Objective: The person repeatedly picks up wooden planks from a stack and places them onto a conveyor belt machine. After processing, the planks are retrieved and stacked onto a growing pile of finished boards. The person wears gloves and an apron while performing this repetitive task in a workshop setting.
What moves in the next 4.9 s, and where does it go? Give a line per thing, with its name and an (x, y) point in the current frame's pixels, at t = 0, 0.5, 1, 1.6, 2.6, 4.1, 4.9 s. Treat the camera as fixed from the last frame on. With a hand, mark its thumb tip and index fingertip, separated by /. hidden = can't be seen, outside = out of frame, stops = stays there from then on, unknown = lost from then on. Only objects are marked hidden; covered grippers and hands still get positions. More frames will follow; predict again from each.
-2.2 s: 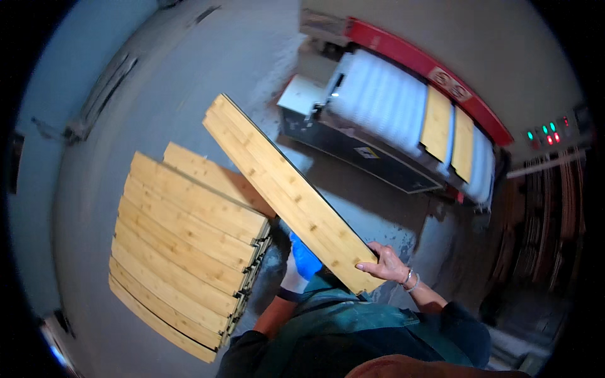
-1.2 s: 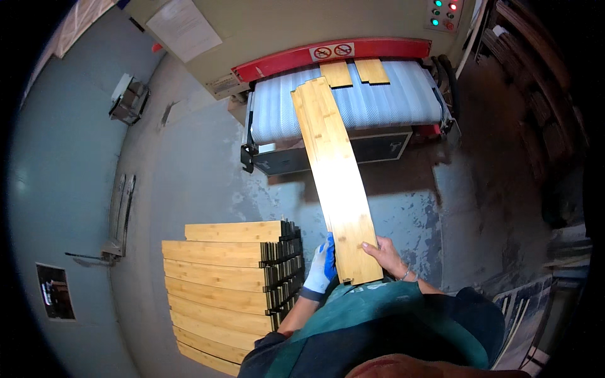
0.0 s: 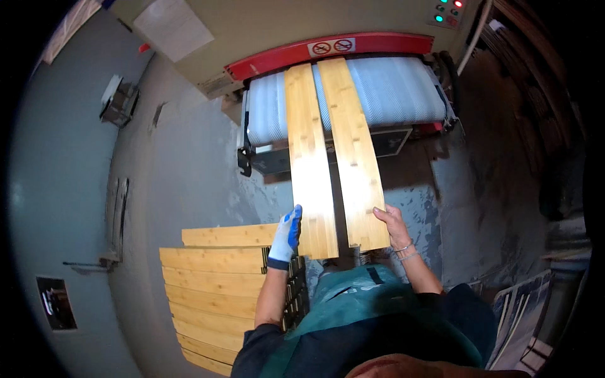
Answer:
bamboo plank: (355, 151) (330, 143) (330, 135) (310, 120) (310, 120) (310, 120) hidden
bamboo plank: (308, 159) (304, 153) (296, 140) (296, 140) (296, 140) (296, 140) hidden
bamboo plank: (230, 236) (230, 236) (230, 236) (232, 237) (257, 236) (369, 173) (405, 153)
left hand: (298, 207)/(300, 222) (295, 182)/(306, 193) (290, 207)/(307, 201) (287, 234)/(291, 235) (279, 248)/(289, 234) (360, 243)/(360, 237) (344, 204)/(344, 222)
right hand: (375, 210)/(369, 207) (378, 182)/(369, 183) (398, 165)/(386, 165) (277, 224)/(281, 219) (306, 243)/(314, 233) (394, 244)/(390, 233) (421, 207)/(414, 204)

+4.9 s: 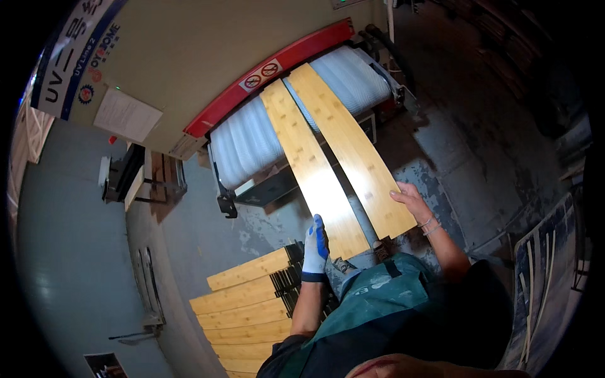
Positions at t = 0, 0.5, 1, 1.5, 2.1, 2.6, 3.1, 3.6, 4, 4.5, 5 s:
bamboo plank: (354, 148) (339, 138) (339, 122) (298, 84) (298, 84) (298, 84) (298, 84) (298, 84) (298, 84) (298, 84) hidden
bamboo plank: (311, 170) (308, 157) (308, 146) (268, 102) (268, 102) (268, 102) (268, 102) (268, 102) (268, 102) (268, 102) hidden
bamboo plank: (249, 269) (249, 269) (249, 269) (249, 269) (266, 266) (285, 252) (289, 252) (305, 204) (308, 202) (328, 179) (318, 171)
darker bamboo plank: hidden hidden hidden hidden hidden hidden hidden hidden hidden (284, 204) (275, 191)
left hand: (316, 217)/(322, 232) (313, 198)/(323, 202) (297, 180)/(315, 180) (303, 245)/(310, 240) (293, 251)/(297, 250) (303, 263)/(310, 251) (283, 275)/(290, 259) (291, 248)/(297, 234) (323, 269)/(332, 257) (302, 257)/(312, 257) (287, 245)/(295, 250)
right hand: (391, 193)/(385, 192) (381, 173)/(373, 170) (394, 142)/(383, 144) (363, 201)/(360, 206) (281, 257)/(283, 247) (296, 247)/(299, 239) (327, 271)/(330, 254) (346, 277)/(346, 262) (347, 261)/(347, 253) (368, 233)/(363, 229) (348, 217)/(343, 216)

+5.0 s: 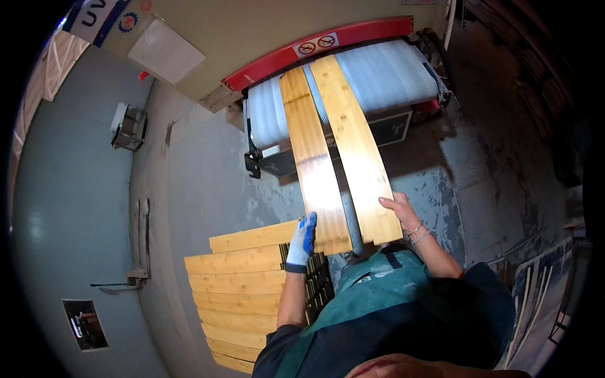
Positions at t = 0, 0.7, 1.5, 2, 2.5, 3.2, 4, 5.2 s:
bamboo plank: (357, 149) (348, 134) (346, 113) (346, 113) (346, 113) (346, 113) (346, 113) hidden
darker bamboo plank: (314, 159) (306, 153) (294, 141) (294, 141) (294, 141) (294, 141) (294, 141) hidden
bamboo plank: (255, 236) (255, 236) (255, 236) (253, 239) (276, 234) (284, 208) (387, 168) (401, 135)
left hand: (313, 216)/(318, 223) (297, 190)/(311, 186) (308, 236)/(311, 236) (309, 228)/(310, 227) (313, 246)/(323, 233) (302, 237)/(315, 221) (374, 236)/(374, 222) (347, 199)/(356, 209)
right hand: (382, 200)/(376, 199) (390, 164)/(382, 158) (328, 217)/(331, 219) (293, 230)/(298, 221) (322, 227)/(326, 220) (373, 257)/(375, 241) (398, 239)/(394, 235) (427, 186)/(419, 185)

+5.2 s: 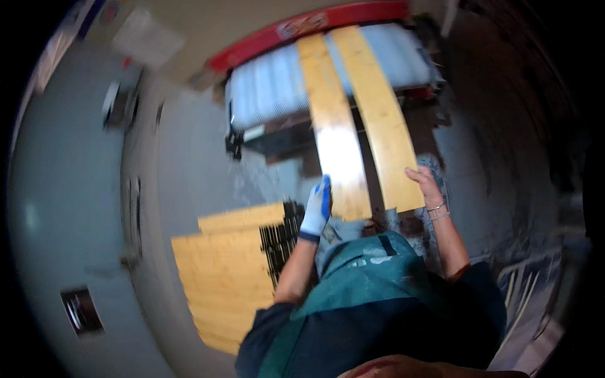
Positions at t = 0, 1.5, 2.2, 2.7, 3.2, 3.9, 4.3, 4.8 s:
bamboo plank: (383, 115) (346, 73) hidden hidden hidden hidden hidden hidden
bamboo plank: (335, 128) (341, 80) hidden hidden hidden hidden hidden hidden
bundle of bamboo planks: (241, 218) (241, 218) (247, 218) (253, 209) (258, 213) (252, 210) (255, 209) (258, 201)
left hand: (324, 178)/(333, 189) (314, 227)/(322, 219) (323, 213)/(324, 212) (317, 206)/(316, 205) (331, 211)/(333, 207) (348, 205)/(345, 200) (346, 212)/(344, 206) (351, 214)/(348, 208)
right hand: (408, 170)/(401, 168) (290, 185)/(296, 191) (266, 203)/(273, 207) (284, 197)/(282, 193) (296, 193)/(306, 194) (231, 202)/(238, 207) (233, 200)/(237, 206) (236, 192)/(240, 198)

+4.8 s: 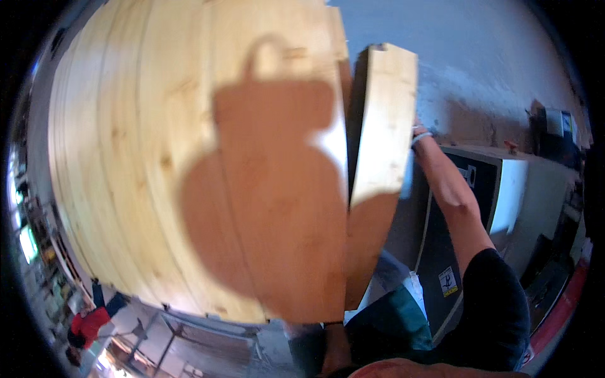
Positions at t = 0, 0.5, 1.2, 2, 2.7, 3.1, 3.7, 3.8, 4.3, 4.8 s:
bundle of bamboo planks: (380, 170) (418, 246) (405, 352) (108, 197) (90, 165) stops
bundle of bamboo planks: (338, 52) (338, 52) (338, 52) (338, 52) (338, 52) (338, 52) (357, 107) (353, 108) (362, 108) (354, 114)
left hand: (321, 284)/(328, 276) (307, 325)/(318, 315) outside/(298, 374) (194, 343)/(205, 326) (254, 323)/(265, 313) (323, 238)/(336, 233) (328, 202)/(336, 191) (327, 202)/(335, 191) (337, 203)/(345, 195) (333, 219)/(340, 210)
right hand: (395, 91)/(377, 90) (450, 114)/(429, 110) (497, 68)/(456, 56) outside unknown

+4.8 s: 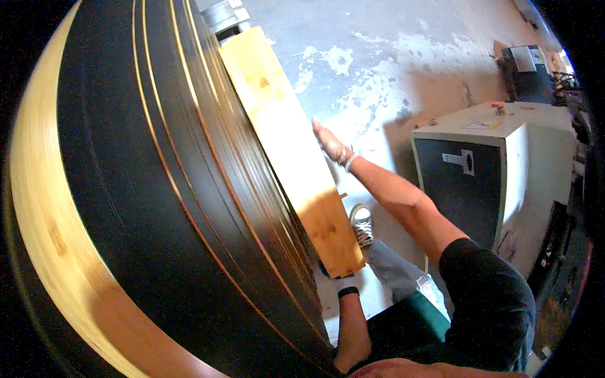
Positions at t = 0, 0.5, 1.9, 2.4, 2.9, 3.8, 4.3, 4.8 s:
bundle of bamboo planks: (295, 151) (298, 149) (332, 163) (373, 193) (424, 290) hidden hidden hidden
left hand: (322, 252)/(328, 239) (325, 257)/(332, 245) (320, 277)/(328, 265) (327, 307)/(333, 293) (331, 350)/(337, 338) outside outside outside
right hand: (313, 118)/(299, 135) (308, 88)/(294, 105) (335, 66)/(320, 69) (385, 88)/(369, 88) (413, 89)/(391, 89) (476, 66)/(439, 63) unknown

